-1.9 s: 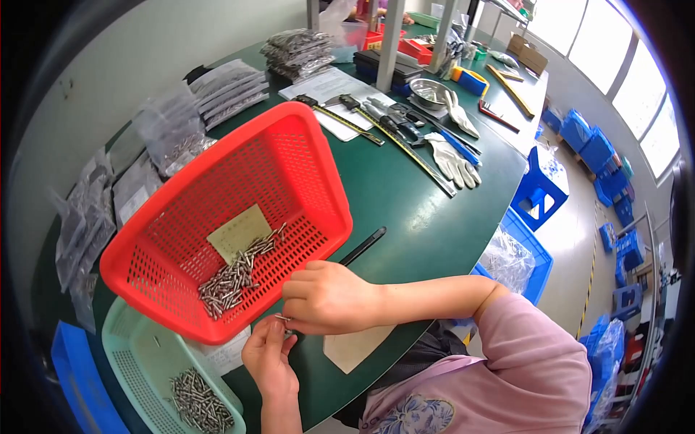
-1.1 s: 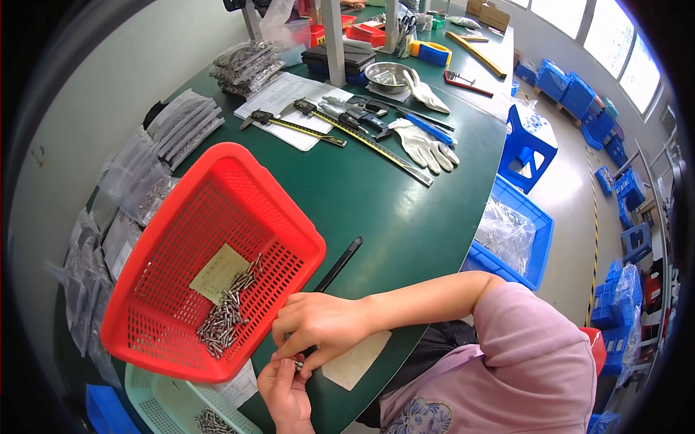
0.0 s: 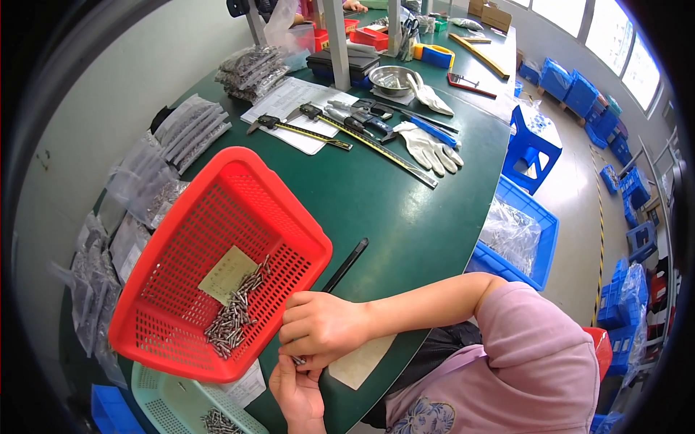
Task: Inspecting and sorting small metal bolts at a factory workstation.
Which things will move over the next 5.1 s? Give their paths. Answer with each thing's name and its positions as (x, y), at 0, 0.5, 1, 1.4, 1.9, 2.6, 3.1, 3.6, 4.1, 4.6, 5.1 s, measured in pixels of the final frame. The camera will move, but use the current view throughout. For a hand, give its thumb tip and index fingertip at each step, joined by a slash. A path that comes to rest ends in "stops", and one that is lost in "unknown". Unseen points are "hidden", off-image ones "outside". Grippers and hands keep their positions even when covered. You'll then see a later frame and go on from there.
small bunch of steel bolts: (298, 360) (311, 364) (311, 349) (316, 353) (318, 355) (328, 378) (328, 377) (308, 373) (299, 366) (301, 366) (320, 368)
left hand: (273, 356)/(288, 343) (295, 362)/(309, 362) (286, 358)/(311, 341) (295, 364)/(320, 347) (295, 364)/(325, 349) (325, 372)/(318, 362) (325, 371)/(319, 361) (324, 371)/(308, 360) (313, 371)/(306, 361) (315, 370)/(306, 359) (315, 365)/(302, 353)
right hand: (299, 360)/(286, 352) (319, 373)/(291, 360) (312, 361)/(292, 342) (317, 371)/(298, 347) (318, 373)/(300, 347) (332, 392)/(313, 374) (331, 390)/(311, 372) (329, 384)/(310, 367) (327, 382)/(313, 368) (327, 382)/(315, 367) (329, 383)/(304, 368)

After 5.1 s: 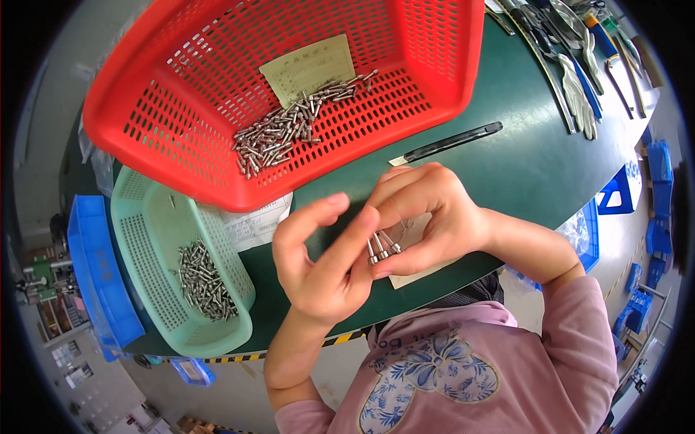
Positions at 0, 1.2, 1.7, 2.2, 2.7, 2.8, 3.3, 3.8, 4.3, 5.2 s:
small bunch of steel bolts: (381, 246) (373, 245) (375, 248) (377, 249) (378, 246) (378, 246) (374, 236) (369, 226) (368, 232) (396, 185)
left hand: (370, 237)/(376, 215) (385, 254)/(401, 237) (367, 227)/(374, 209) (362, 224)/(373, 211) (364, 226)/(369, 212) (364, 226)/(369, 213) (363, 226)/(365, 210) (354, 239)/(359, 202) (350, 249)/(359, 209) (366, 199)/(366, 166)
right hand: (381, 271)/(361, 236) (371, 249)/(355, 208) (386, 230)/(381, 203) (402, 261)/(395, 263) (392, 257)/(400, 265) (392, 256)/(400, 265) (376, 257)/(382, 267) (384, 243)/(383, 251) (383, 248)/(376, 250) (403, 210)/(395, 211)

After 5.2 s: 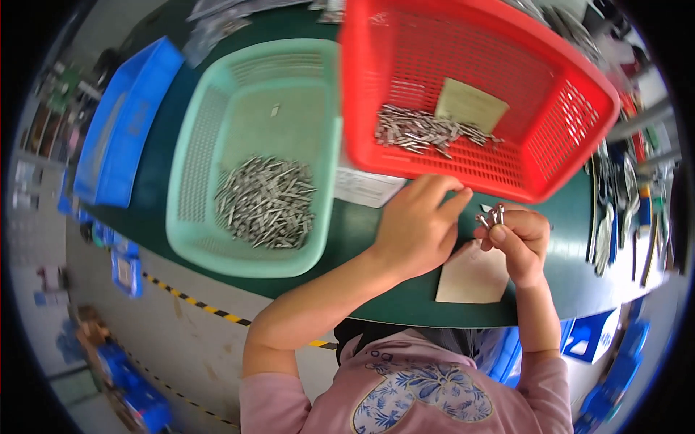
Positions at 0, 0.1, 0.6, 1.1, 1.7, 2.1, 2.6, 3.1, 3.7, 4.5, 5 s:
small bunch of steel bolts: (492, 216) (453, 207) hidden hidden hidden hidden hidden hidden hidden hidden hidden
small bunch of steel bolts: hidden hidden hidden (461, 139) (460, 146) (449, 200) (449, 218) (447, 236) (452, 238) (450, 211) (457, 239)
left hand: (448, 218)/(468, 193) (452, 217)/(460, 192) (446, 221)/(456, 186) (441, 216)/(453, 188) (438, 215)/(448, 192) (444, 202)/(446, 191) (446, 237)/(450, 227) (439, 220)/(447, 225) (442, 228)/(456, 236) (436, 207)/(452, 209) (450, 237)/(457, 241)
right hand: (491, 234)/(478, 235) (453, 235)/(454, 227) (347, 172)/(363, 162) (462, 147)/(471, 140) (462, 152)/(469, 148) (454, 216)/(460, 204) (439, 254)/(461, 238) (449, 245)/(460, 216) (445, 242)/(458, 213) (460, 225)/(469, 211) (446, 247)/(455, 209)

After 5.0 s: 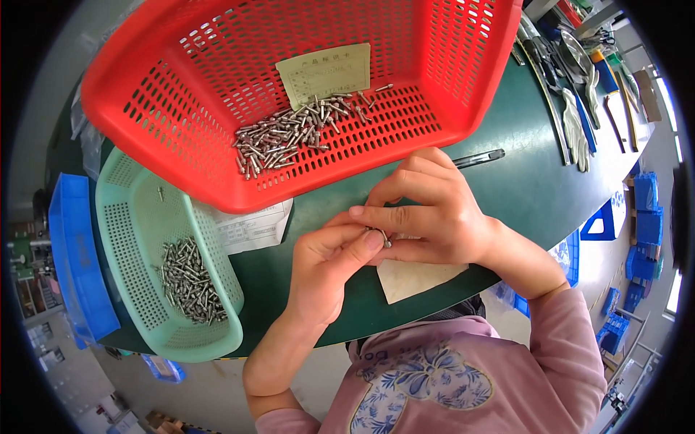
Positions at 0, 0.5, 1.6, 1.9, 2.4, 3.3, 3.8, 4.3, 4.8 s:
small bunch of steel bolts: (382, 238) (383, 235) (386, 273) (386, 271) (370, 261) (362, 246) (390, 255) (391, 253) (384, 257)
left hand: (372, 239)/(386, 236) (347, 225)/(383, 227) (383, 261)/(392, 248) (383, 259)/(392, 246) (379, 257)/(384, 238) (378, 258)/(380, 238) (377, 251)/(394, 231) (359, 250)/(382, 247) (383, 267)/(395, 253)
right hand: (375, 250)/(360, 212) (374, 252)/(367, 212) (379, 294)/(364, 257) (378, 291)/(361, 254) (380, 293)/(365, 253) (377, 284)/(367, 254) (381, 282)/(369, 240) (378, 261)/(375, 226) (374, 260)/(366, 231)

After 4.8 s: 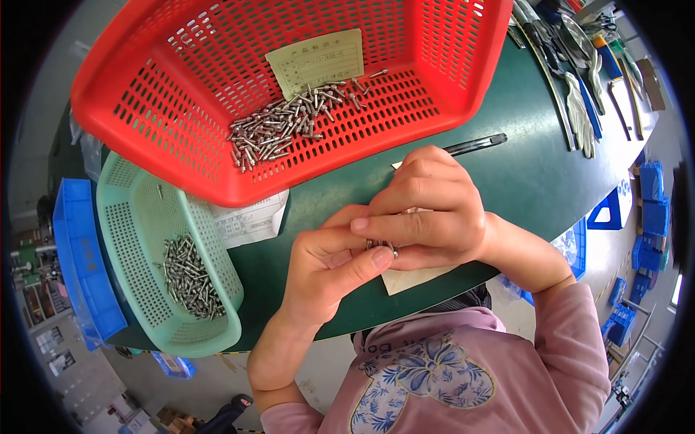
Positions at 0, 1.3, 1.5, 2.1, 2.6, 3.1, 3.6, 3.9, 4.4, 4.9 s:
small bunch of steel bolts: (382, 247) (395, 262) (397, 263) (395, 264) hidden hidden hidden hidden hidden hidden
small bunch of steel bolts: hidden hidden hidden hidden hidden hidden hidden hidden (353, 101) (325, 140)
left hand: (382, 257)/(394, 243) (380, 249)/(402, 233) (377, 249)/(401, 235) (383, 247)/(389, 237) (341, 225)/(344, 215) (345, 201)/(355, 191) (392, 215)/(373, 162) (381, 211)/(363, 162) (360, 199)/(346, 171) (314, 186)/(335, 175)
right hand: (372, 250)/(362, 221) (376, 247)/(360, 187) (376, 246)/(361, 187) (371, 240)/(355, 194) (328, 235)/(335, 238) (360, 219)/(359, 223) (232, 275)/(238, 268) (255, 219)/(260, 211) (362, 111)/(361, 96) (347, 162)/(334, 143)

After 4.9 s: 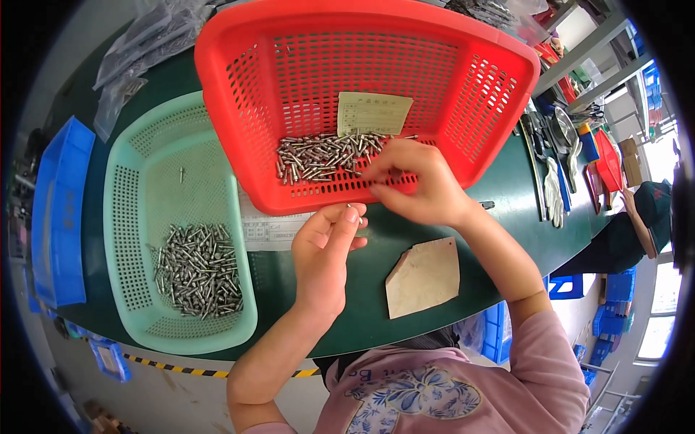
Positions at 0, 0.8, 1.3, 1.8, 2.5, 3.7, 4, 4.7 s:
small bunch of steel bolts: (364, 178) (374, 217) (392, 226) (378, 231) (377, 235) (384, 248) (388, 250) (399, 272)
left hand: (350, 212)/(365, 208) (356, 211)/(363, 203) (365, 229)/(379, 223) (366, 232)/(383, 231) (360, 231)/(375, 229) (377, 246)/(393, 251) (371, 237)/(396, 247) (385, 262)/(402, 250)
right hand: (376, 200)/(371, 182) (392, 226)/(382, 214) (401, 228)/(402, 208) (390, 260)/(384, 250) (390, 244)/(383, 224) (382, 254)/(380, 226) (381, 261)/(380, 230) (389, 285)/(385, 249)

